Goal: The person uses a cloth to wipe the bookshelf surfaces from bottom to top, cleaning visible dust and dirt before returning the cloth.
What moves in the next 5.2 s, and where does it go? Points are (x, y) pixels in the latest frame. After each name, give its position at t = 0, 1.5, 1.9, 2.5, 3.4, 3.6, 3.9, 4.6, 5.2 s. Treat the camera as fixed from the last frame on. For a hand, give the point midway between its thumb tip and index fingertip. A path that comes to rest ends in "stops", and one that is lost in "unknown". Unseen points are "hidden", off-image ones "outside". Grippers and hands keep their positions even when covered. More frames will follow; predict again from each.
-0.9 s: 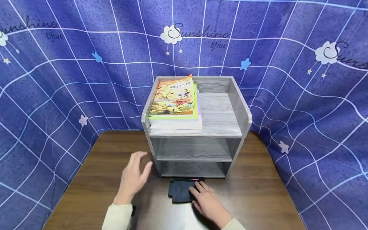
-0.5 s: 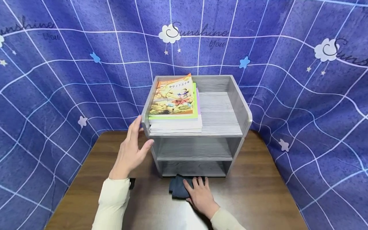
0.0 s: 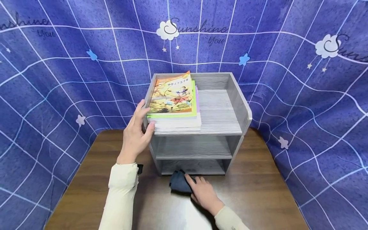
dark blue-gray cloth: (184, 183) (219, 171) (218, 169) (216, 170) (190, 170) (183, 170) (178, 170) (214, 170) (218, 169)
right hand: (185, 183) (207, 165) (207, 172) (204, 172) (179, 172) (172, 173) (167, 175) (202, 168) (208, 172)

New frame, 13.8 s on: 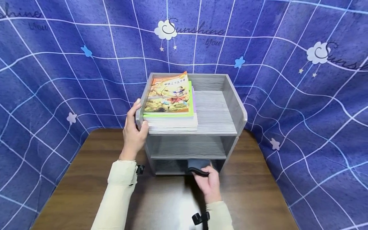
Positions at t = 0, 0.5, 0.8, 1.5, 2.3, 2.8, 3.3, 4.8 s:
dark blue-gray cloth: (198, 167) (209, 166) (182, 168) (170, 167) (213, 166) (210, 168) (202, 168) (204, 173)
right hand: (202, 164) (209, 166) (186, 168) (174, 165) (210, 163) (212, 164) (190, 172) (237, 109)

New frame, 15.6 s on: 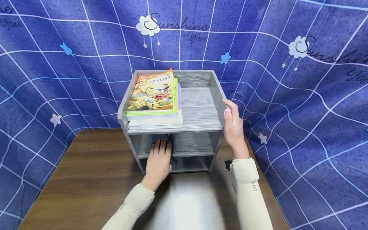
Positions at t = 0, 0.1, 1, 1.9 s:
dark blue-gray cloth: (164, 141) (159, 141) (164, 147) (213, 143)
left hand: (164, 150) (160, 150) (161, 146) (208, 140)

